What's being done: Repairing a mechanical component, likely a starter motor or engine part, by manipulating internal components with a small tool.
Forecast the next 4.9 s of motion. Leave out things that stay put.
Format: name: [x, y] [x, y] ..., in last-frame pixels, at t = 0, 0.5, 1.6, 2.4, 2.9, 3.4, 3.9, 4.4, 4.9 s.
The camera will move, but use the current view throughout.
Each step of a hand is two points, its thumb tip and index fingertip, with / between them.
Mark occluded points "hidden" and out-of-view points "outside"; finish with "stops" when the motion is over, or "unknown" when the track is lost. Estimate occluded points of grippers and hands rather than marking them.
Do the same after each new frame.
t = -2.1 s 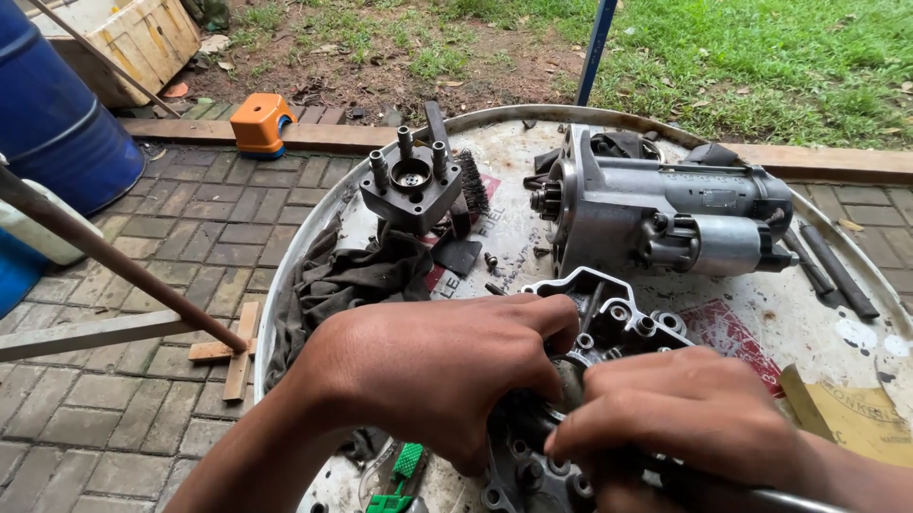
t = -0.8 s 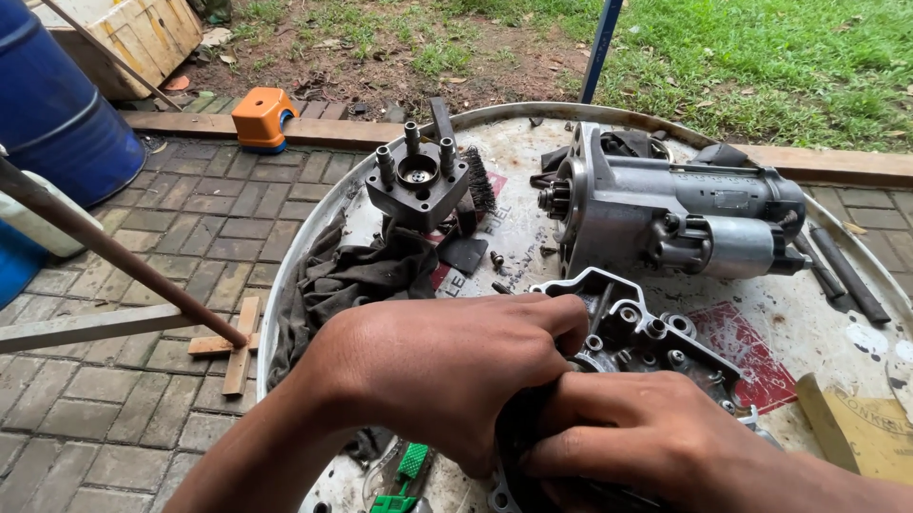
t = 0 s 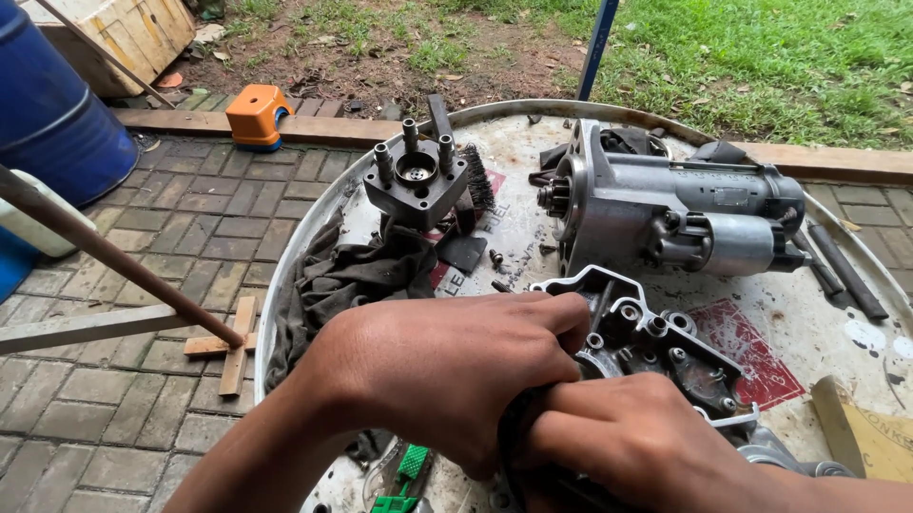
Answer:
thin metal rod tool: hidden [646, 492] [684, 486] [666, 492] [655, 496] hidden hidden hidden outside
left hand: [484, 464]/[518, 422] [489, 459]/[549, 406] [491, 462]/[554, 403] [488, 457]/[542, 413] [498, 450]/[547, 413] [507, 473]/[563, 414] [490, 468]/[570, 414] [481, 462]/[584, 406] [487, 464]/[552, 416]
right hand: [520, 475]/[528, 468] [541, 466]/[554, 441] [540, 459]/[525, 451] [526, 453]/[535, 447] [526, 468]/[527, 453] [526, 479]/[523, 464] [530, 486]/[517, 473] [524, 474]/[541, 477] [530, 479]/[520, 468]

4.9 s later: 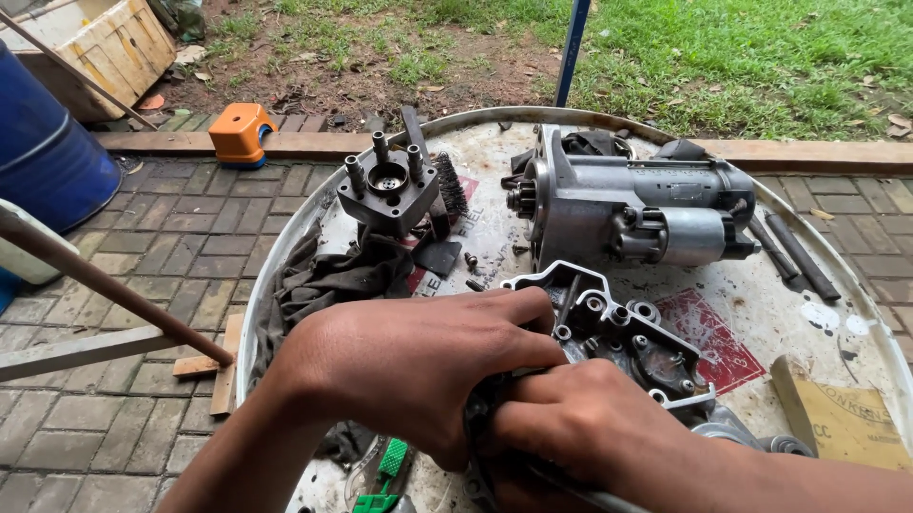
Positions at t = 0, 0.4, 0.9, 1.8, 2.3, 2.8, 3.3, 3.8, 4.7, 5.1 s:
thin metal rod tool: [585, 490] [585, 499] [588, 507] [639, 471] [693, 419] [671, 419] [650, 418] [629, 418] [621, 403] [623, 395]
left hand: [457, 454]/[518, 404] [461, 461]/[543, 396] [459, 464]/[544, 396] [455, 457]/[546, 390] [484, 412]/[535, 381] [486, 414]/[513, 379] [482, 414]/[521, 375] [481, 414]/[520, 381] [474, 438]/[510, 382] [474, 439]/[508, 381]
right hand: [497, 465]/[488, 455] [497, 470]/[490, 462] [490, 475]/[495, 468] [520, 419]/[515, 409] [550, 442]/[550, 447] [543, 436]/[515, 443] [551, 439]/[521, 443] [529, 435]/[519, 434] [536, 434]/[516, 435] [554, 423]/[509, 431]

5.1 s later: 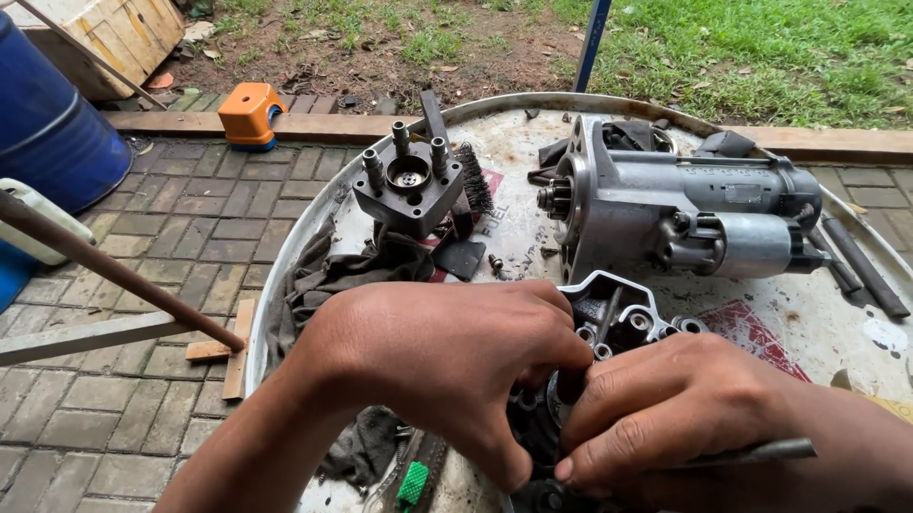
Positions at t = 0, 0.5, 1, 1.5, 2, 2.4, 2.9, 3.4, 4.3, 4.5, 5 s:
thin metal rod tool: [706, 460] [710, 459] [712, 462] [708, 462] [707, 460] [719, 468] [722, 483] [685, 457] [702, 458] [684, 447] [731, 511]
left hand: [511, 480]/[545, 409] [515, 482]/[552, 411] [516, 484]/[553, 412] [512, 480]/[550, 412] [524, 465]/[556, 417] [525, 451]/[538, 408] [529, 450]/[533, 406] [530, 446]/[537, 406] [530, 445]/[551, 404] [537, 451]/[553, 407] [534, 443]/[552, 407]
right hand: [623, 494]/[559, 486] [617, 492]/[563, 487] [617, 491]/[564, 488] [613, 487]/[566, 489] [604, 491]/[563, 488] [610, 491]/[573, 488] [609, 499]/[572, 489] [589, 502]/[581, 479] [587, 503]/[590, 491] [571, 494]/[566, 478] outside/[555, 498]

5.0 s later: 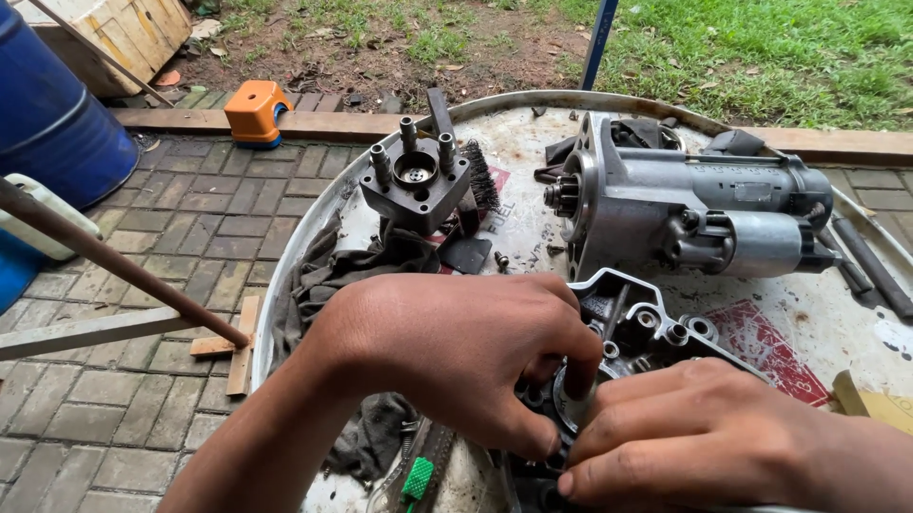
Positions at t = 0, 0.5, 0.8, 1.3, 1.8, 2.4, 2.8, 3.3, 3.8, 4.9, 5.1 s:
thin metal rod tool: [742, 509] hidden hidden hidden hidden hidden hidden [719, 508] hidden hidden hidden
left hand: [541, 439]/[558, 404] [541, 440]/[546, 400] [541, 440]/[544, 403] [542, 442]/[544, 400] [542, 440]/[542, 400] [541, 441]/[541, 403] [541, 440]/[541, 400] [535, 448]/[539, 401] [535, 436]/[539, 399] [535, 429]/[535, 396] [538, 432]/[542, 399]

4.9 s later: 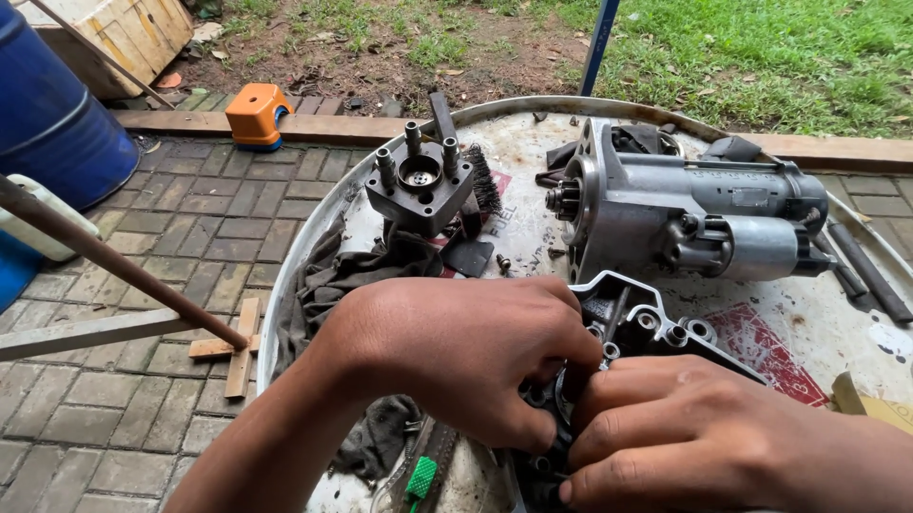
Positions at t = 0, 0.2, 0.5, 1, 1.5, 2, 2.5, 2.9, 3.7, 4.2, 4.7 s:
left hand: [538, 427]/[538, 395] [541, 430]/[545, 398] [543, 433]/[551, 403] [542, 434]/[541, 399] [543, 437]/[544, 400] [543, 434]/[549, 402] [545, 435]/[556, 406] [543, 433]/[543, 399] [544, 435]/[544, 401] [545, 436]/[550, 403] [548, 439]/[556, 405]
right hand: [619, 510]/[565, 497] outside/[569, 500] [608, 512]/[561, 498] [607, 505]/[569, 488] [601, 502]/[564, 486] [610, 510]/[559, 500] [607, 511]/[558, 502] [608, 512]/[556, 505] stops

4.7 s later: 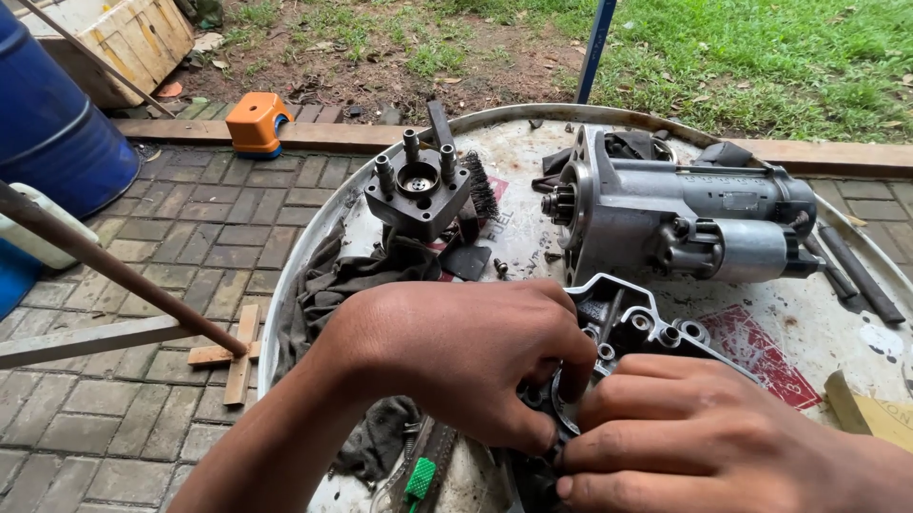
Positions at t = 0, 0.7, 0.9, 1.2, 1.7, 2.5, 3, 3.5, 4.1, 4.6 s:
thin metal rod tool: hidden hidden hidden hidden [694, 509] [692, 480] [689, 472] [695, 476] [692, 497] [688, 480]
right hand: [608, 506]/[556, 489] outside/[552, 502] [599, 512]/[553, 500] [608, 512]/[555, 495] [586, 505]/[566, 485] [554, 502]/[560, 476] [550, 503]/[562, 476] [579, 499]/[568, 480] [578, 503]/[574, 486] [573, 491]/[579, 493]

